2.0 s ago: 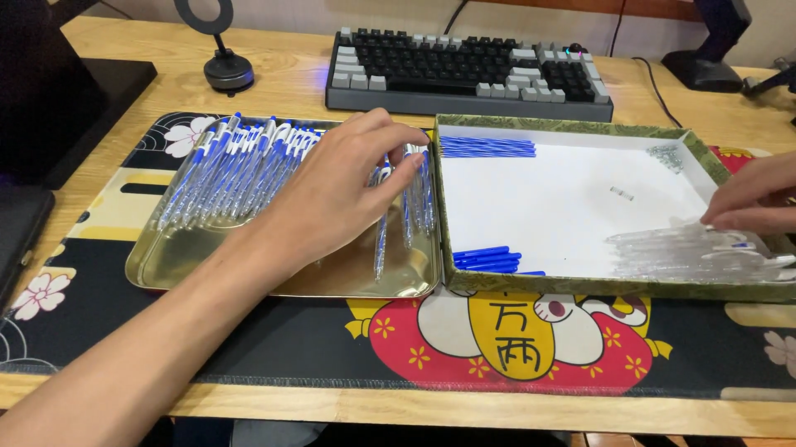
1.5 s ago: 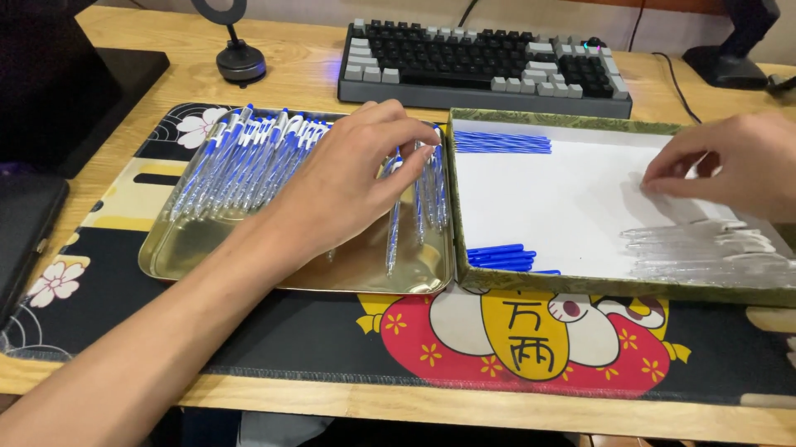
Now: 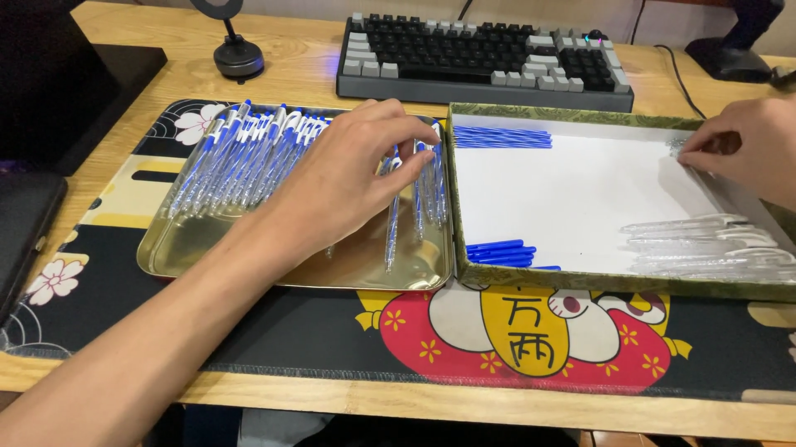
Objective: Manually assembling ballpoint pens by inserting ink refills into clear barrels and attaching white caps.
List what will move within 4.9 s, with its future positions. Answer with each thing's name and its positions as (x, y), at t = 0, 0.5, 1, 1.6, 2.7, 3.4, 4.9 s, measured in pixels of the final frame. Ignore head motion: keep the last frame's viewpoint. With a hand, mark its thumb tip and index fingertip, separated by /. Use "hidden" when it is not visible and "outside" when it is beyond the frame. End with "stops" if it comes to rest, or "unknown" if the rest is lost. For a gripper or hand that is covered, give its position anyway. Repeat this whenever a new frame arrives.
clear pen with white clip: (393, 214) (393, 214) (393, 214) (364, 212) (407, 116) (407, 131) (432, 138)
blue pen plunger: hidden hidden hidden hidden (473, 76) (469, 90) (506, 130)
left hand: (432, 158)/(436, 147) (435, 164)/(436, 145) (423, 153)/(425, 142) (385, 191)/(352, 208) (427, 126)/(435, 99) (429, 132)/(446, 114) (445, 149)/(457, 129)
right hand: (683, 160)/(691, 159) (692, 150)/(697, 148) (676, 140)/(684, 139) (491, 124)/(519, 152) (421, 176)/(431, 197) (423, 169)/(444, 197) (501, 120)/(495, 125)

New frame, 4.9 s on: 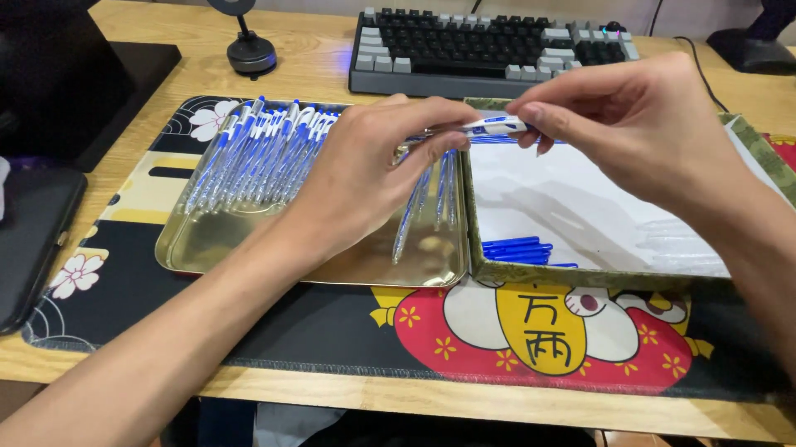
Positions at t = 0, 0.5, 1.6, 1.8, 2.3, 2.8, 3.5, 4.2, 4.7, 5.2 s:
clear pen with white clip: (454, 132) (430, 116) (433, 117) (432, 119) (470, 160) (469, 168) (427, 120) (416, 110) stops
blue pen plunger: (527, 123) (582, 127) (509, 239) (506, 239) (507, 231) stops
thin blue ink refill: hidden hidden hidden hidden hidden (507, 179) (555, 119) (551, 133) (514, 148) (503, 139)
left hand: (466, 142)/(478, 123) (438, 116)/(456, 131) (443, 116)/(459, 114) (442, 117)/(459, 115) (441, 164)/(476, 150) (451, 174)/(478, 162) (442, 131)/(451, 119) (431, 106)/(438, 101) (427, 108)/(435, 101) (432, 113)/(439, 108)
right hand: (522, 112)/(516, 119) (594, 145)/(587, 120) (525, 251)/(501, 241) (526, 243)/(502, 237) (510, 195)/(487, 164) (511, 191)/(498, 190) (601, 138)/(588, 140) (599, 144)/(593, 141) (564, 167)/(559, 157) (525, 150)/(505, 142)

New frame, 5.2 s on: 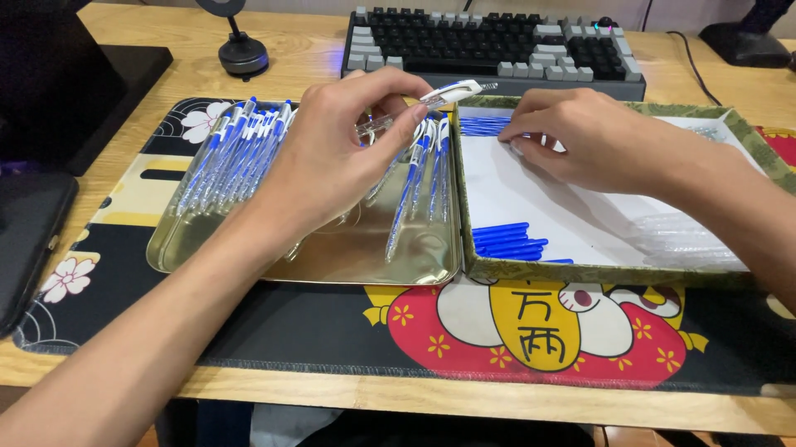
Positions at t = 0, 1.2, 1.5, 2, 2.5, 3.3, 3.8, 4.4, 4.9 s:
clear pen with white clip: (410, 110) (421, 124) (426, 144) (432, 140) (430, 136) (642, 179) (726, 246) stops
thin blue ink refill: (498, 135) (515, 137) stops
small metal spring: (489, 86) (497, 111) (502, 139) (695, 153) (695, 149) (698, 151) (702, 153) (702, 153) (682, 163)
left hand: (425, 110)/(432, 105) (437, 128)/(450, 122) (444, 147)/(458, 135) (447, 147)/(460, 136) (444, 147)/(459, 133) (457, 130)/(470, 101) (447, 129)/(467, 108) (429, 140)/(443, 146) (421, 146)/(437, 159)
right hand: (521, 146)/(501, 139) (516, 121)/(496, 96) (513, 148)/(504, 139) (695, 150)/(699, 150) (700, 139)/(706, 140) (698, 174)/(672, 156) (785, 237)/(762, 220) (717, 171)/(701, 167) (691, 170)/(683, 160)

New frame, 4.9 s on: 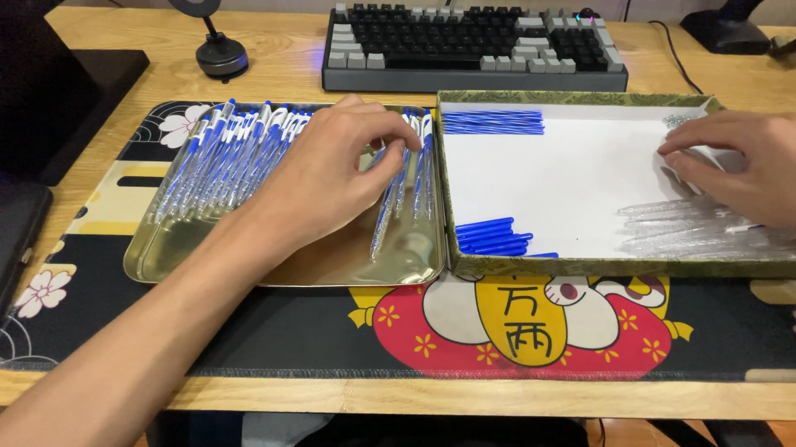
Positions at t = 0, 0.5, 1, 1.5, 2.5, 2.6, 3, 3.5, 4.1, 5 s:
clear pen with white clip: (388, 199) (388, 199) (388, 199) (388, 199) (388, 199) (388, 199) (388, 199) (388, 200) (357, 213) (383, 132)
small metal spring: (663, 153) (711, 141) (680, 137) (681, 138) (687, 141) (689, 138) (695, 141) hidden hidden hidden
left hand: (401, 144)/(418, 157) (404, 147)/(418, 157) (401, 147)/(415, 159) (401, 146)/(416, 159) (398, 146)/(413, 160) (398, 146)/(413, 159) (398, 147)/(415, 160) (412, 168)/(383, 168) (392, 178)/(394, 160) (399, 125)/(427, 84)
right hand: (673, 159)/(665, 149) (737, 154)/(719, 139) (687, 141)/(683, 132) (693, 141)/(683, 130) (697, 134)/(688, 130) (699, 132)/(691, 129) (707, 133)/(698, 134) (661, 103)/(656, 108) (495, 102)/(491, 116) (422, 189)/(410, 207)

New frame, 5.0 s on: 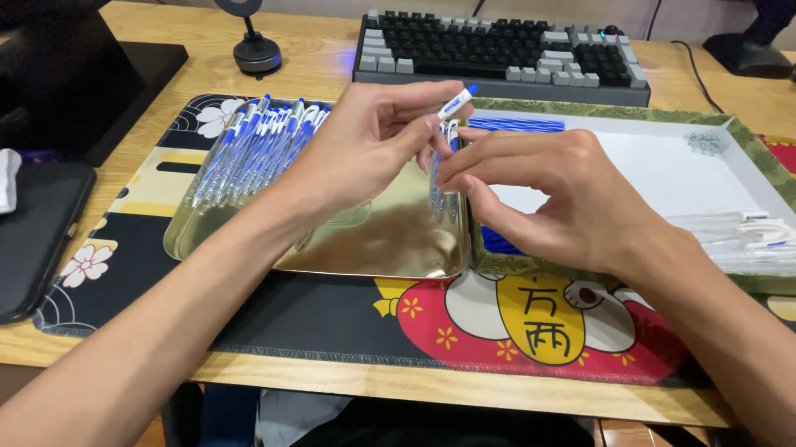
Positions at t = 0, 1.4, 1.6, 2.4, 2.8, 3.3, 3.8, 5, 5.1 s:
clear pen with white clip: (425, 128) (439, 134) (438, 137) (423, 139) (427, 138) (432, 145) (440, 147) (458, 158) (459, 157)
blue pen plunger: (471, 89) (506, 91) (510, 106) (515, 181) (507, 239) (511, 242) (512, 242) hidden hidden
left hand: (439, 122)/(466, 85) (453, 129)/(492, 89) (464, 133)/(498, 108) (443, 118)/(469, 132) (448, 119)/(471, 133) (453, 132)/(478, 144) (462, 141)/(483, 143) (471, 157)/(491, 158) (472, 157)/(489, 159)
right hand: (464, 181)/(450, 199) (512, 91)/(510, 80) (501, 120)/(494, 96) (547, 179)/(536, 164) (520, 240)/(509, 247) (530, 235)/(518, 243) (531, 235)/(514, 235) (587, 264)/(574, 264) (579, 262)/(562, 262)

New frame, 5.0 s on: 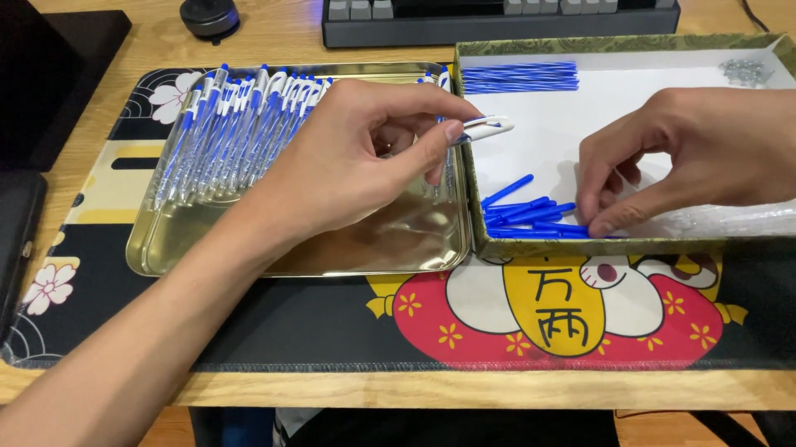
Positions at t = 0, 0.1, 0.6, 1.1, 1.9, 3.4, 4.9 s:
clear pen with white clip: (442, 137) (442, 134) (426, 136) (433, 153) (393, 83) (398, 103) (400, 107)
blue pen plunger: (595, 235) (588, 236) (564, 245) stops
thin blue ink refill: hidden hidden hidden (420, 155) (546, 76) (524, 57) (518, 88)
left hand: (459, 131)/(483, 127) (459, 131)/(482, 130) (448, 130)/(473, 130) (467, 166)/(488, 141) (429, 92)/(423, 69) (435, 109)/(421, 111) (436, 116)/(421, 119)
right hand: (601, 235)/(586, 234) (592, 234)/(573, 234) (543, 196)/(506, 183) (534, 168)/(503, 147) (619, 89)/(610, 82) (582, 56)/(585, 41) (560, 95)/(561, 96)

